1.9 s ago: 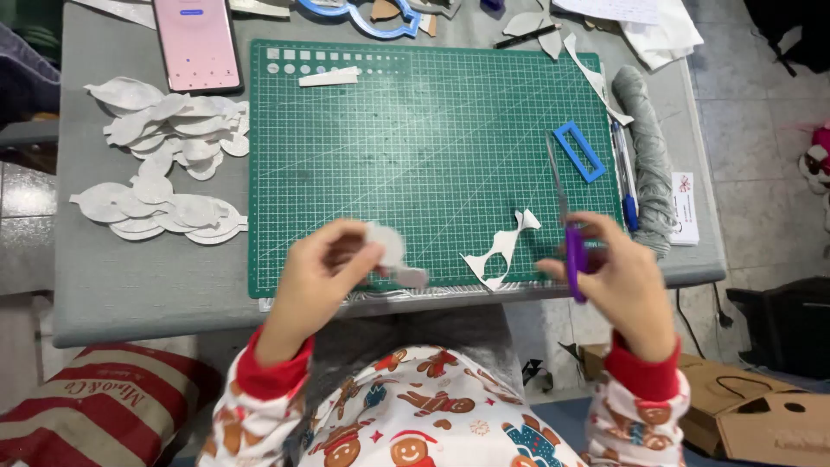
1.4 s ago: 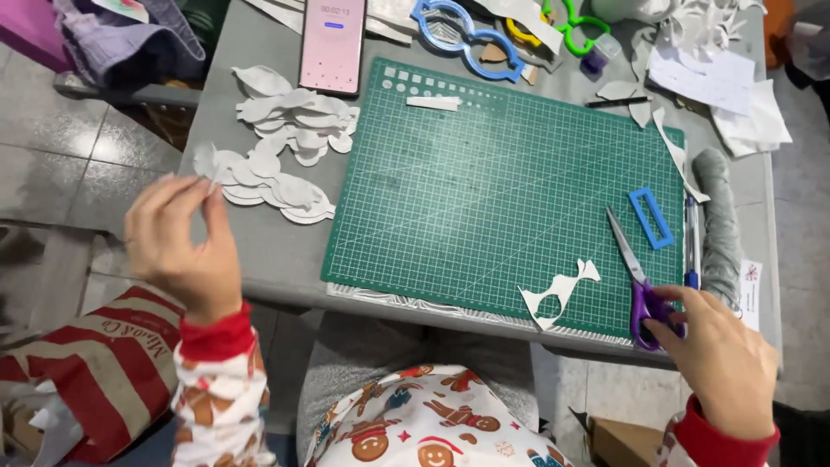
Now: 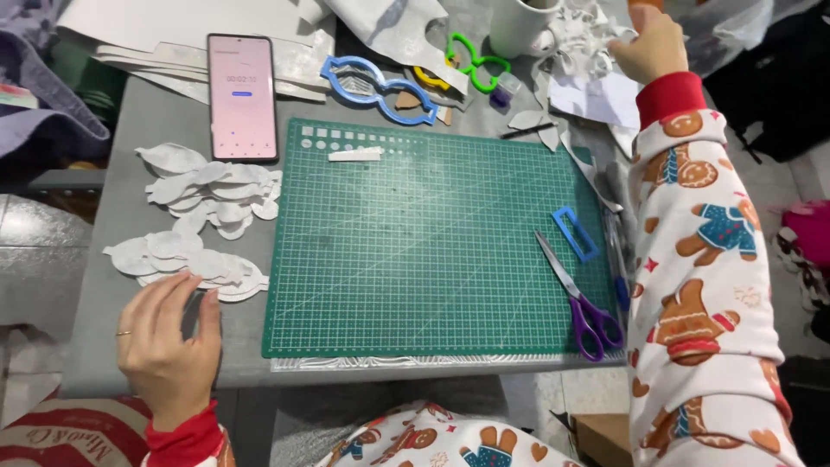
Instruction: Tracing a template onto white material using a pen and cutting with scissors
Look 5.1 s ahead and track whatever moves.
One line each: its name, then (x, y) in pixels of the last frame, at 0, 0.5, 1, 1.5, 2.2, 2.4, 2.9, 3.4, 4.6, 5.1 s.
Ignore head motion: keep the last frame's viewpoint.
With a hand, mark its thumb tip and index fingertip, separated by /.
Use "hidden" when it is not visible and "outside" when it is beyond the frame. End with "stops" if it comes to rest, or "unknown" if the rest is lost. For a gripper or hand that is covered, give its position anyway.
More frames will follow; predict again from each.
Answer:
large white material sheet: (396, 26) outside (462, 68) (653, 199) (456, 326) (451, 323) stops
left hand: (208, 286)/(195, 279) (207, 290)/(201, 283) (194, 290)/(193, 288) (367, 384)/(319, 271) (398, 279)/(404, 218) (391, 285)/(393, 229) (461, 338)/(472, 284) (466, 337)/(471, 282) (464, 332)/(466, 281) (461, 335)/(456, 286)
right hand: (619, 28)/(631, 14) outside unknown

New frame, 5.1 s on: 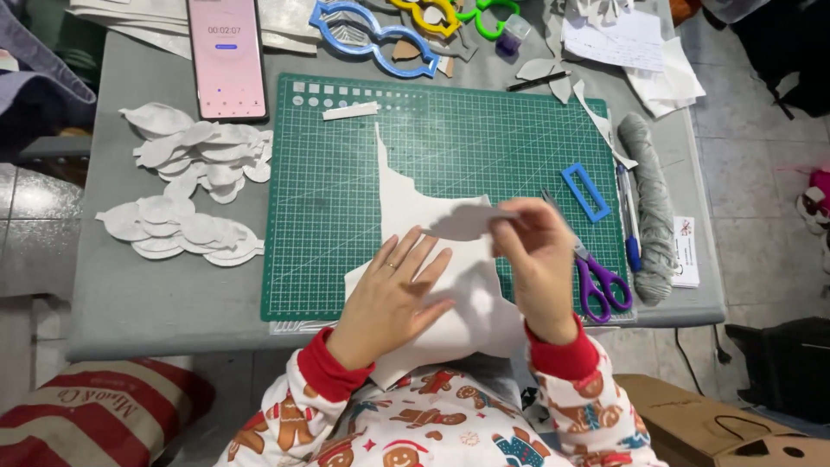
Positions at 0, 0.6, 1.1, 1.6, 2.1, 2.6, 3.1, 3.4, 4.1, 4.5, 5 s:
beige scalloped template: (493, 215) (467, 223) (471, 225) (476, 222) (477, 221) (476, 221) stops
left hand: (456, 304)/(450, 254) (442, 302)/(447, 254) (453, 263)/(465, 222) (465, 254)/(477, 230) (464, 251)/(474, 229) (466, 246)/(472, 222) (461, 244)/(465, 226) (452, 243)/(461, 231) (317, 322)/(321, 332) (353, 346)/(359, 351) (352, 448)/(361, 392)
right hand: (494, 223)/(501, 209) (493, 232)/(495, 227) (501, 236)/(492, 235) (516, 235)/(494, 232) (493, 242)/(495, 220) (494, 249)/(508, 212) (495, 250)/(504, 216) (495, 250)/(502, 216) (486, 243)/(487, 233) (493, 245)/(493, 246) (485, 247)/(491, 240)

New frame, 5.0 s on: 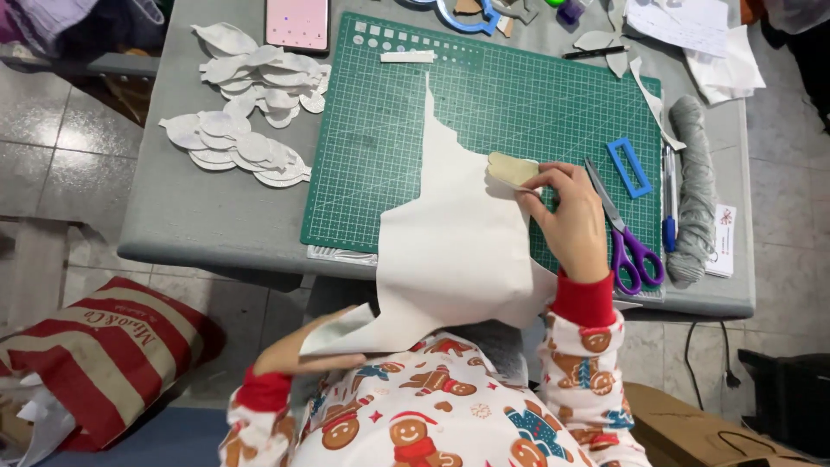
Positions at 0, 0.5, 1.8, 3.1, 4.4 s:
large white material sheet: (460, 243) (483, 217) (637, 96) (587, 108) (541, 123)
beige scalloped template: (512, 170) (624, 119) hidden (476, 180) (476, 180)
left hand: (369, 370)/(382, 324) (359, 333)/(361, 297) (450, 180)/(421, 195) (451, 204)/(449, 166) (482, 218)/(481, 195)
right hand: (523, 196)/(529, 190) (624, 156)/(628, 149) unknown

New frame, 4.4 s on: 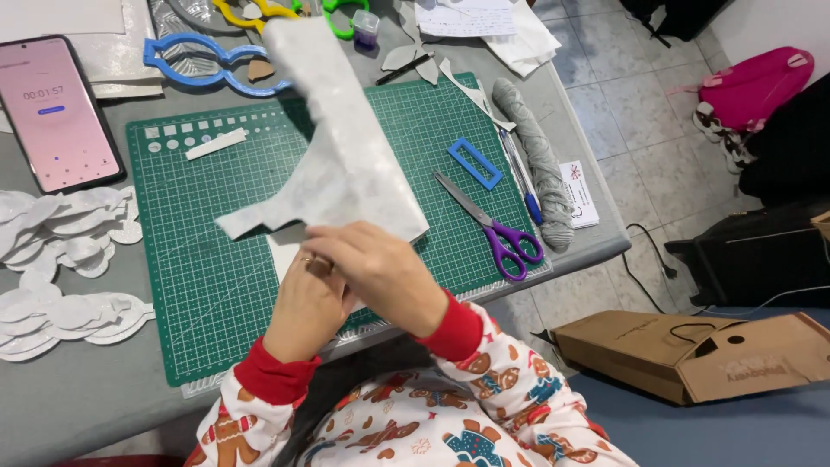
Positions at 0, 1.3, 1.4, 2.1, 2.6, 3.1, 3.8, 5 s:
large white material sheet: (363, 175) (361, 174) (376, 158) (394, 141) (376, 147) stops
black pencil: (405, 67) hidden hidden (540, 212) (480, 211) (410, 179) (444, 188) (397, 201)
purple pencil sharpener with clear lid: (366, 30) hidden hidden (474, 193) (426, 207) (355, 190) (322, 181) (342, 219)
left hand: (358, 275)/(348, 254) (400, 249)/(352, 261) (394, 242)/(372, 238) (434, 180)/(457, 151) (419, 163)/(437, 150) (357, 206)/(364, 178) (339, 203)/(325, 158) (355, 219)/(368, 205)
right hand: (330, 247)/(309, 242) (357, 38)/(358, 11) (370, 38)/(367, 13) (471, 208)/(491, 173) (429, 215)/(440, 181) (364, 198)/(360, 168) (449, 156)/(430, 181) (378, 194)/(387, 190)

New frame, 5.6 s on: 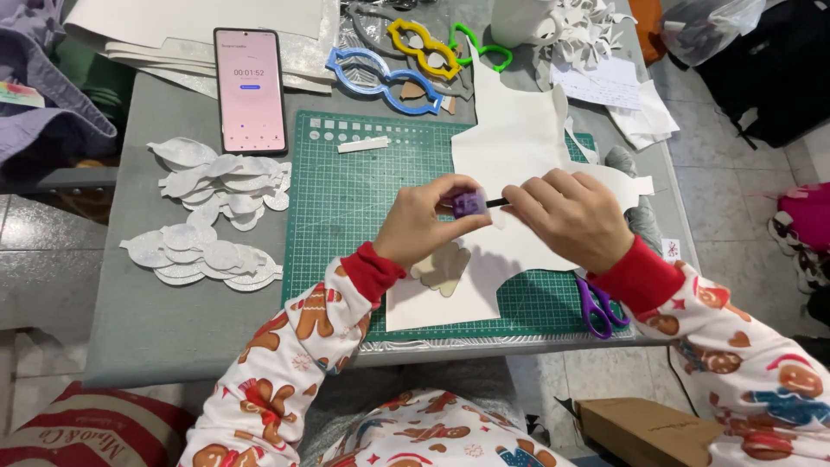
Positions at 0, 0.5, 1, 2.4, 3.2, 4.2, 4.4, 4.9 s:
beige scalloped template: (441, 267) (441, 267) (441, 267) (441, 267) (429, 269) (432, 283) (427, 266) (426, 263)
black pencil: (525, 200) (526, 234) (536, 259) (597, 315) (504, 242) (487, 259) (480, 250) (484, 246)
purple pencil sharpener with clear lid: (468, 204) (492, 211) (487, 201) (350, 96) (344, 115) (344, 115) (344, 115) hidden
left hand: (488, 224)/(481, 189) (494, 232)/(504, 222) (479, 216)/(481, 207) (370, 99)/(338, 87) (413, 300)/(404, 285) (414, 282)/(403, 288) (398, 252)/(389, 256) (395, 290)/(391, 276)
right hand: (507, 205)/(512, 193) (509, 219)/(516, 253) (537, 235)/(538, 273) (590, 314)/(582, 295) (458, 256)/(476, 233) (441, 272)/(459, 267) (439, 258)/(455, 255) (442, 249)/(456, 235)

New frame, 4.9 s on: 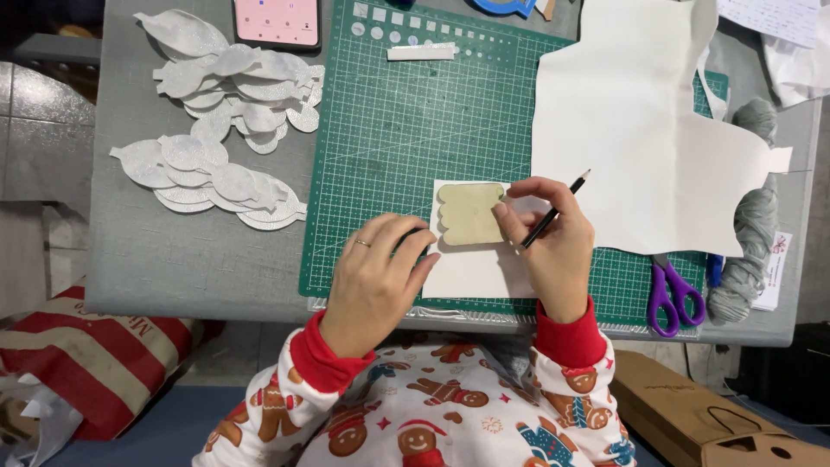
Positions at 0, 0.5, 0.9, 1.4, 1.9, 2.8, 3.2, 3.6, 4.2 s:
black pencil: (555, 210) (553, 209) (554, 208) (552, 207) (606, 222) (487, 159) stops
left hand: (436, 250)/(434, 234) (460, 236)/(467, 214) (463, 237)/(471, 208) (471, 242)/(479, 215) (506, 273)/(478, 212) (498, 269)/(482, 215) stops
right hand: (500, 206)/(521, 190) (496, 206)/(514, 188) (496, 205)/(515, 191) (496, 204)/(514, 192) (627, 209)/(573, 187) (467, 165)/(486, 155) (462, 170)/(480, 162) (461, 171)/(478, 163) (456, 166)/(473, 158)

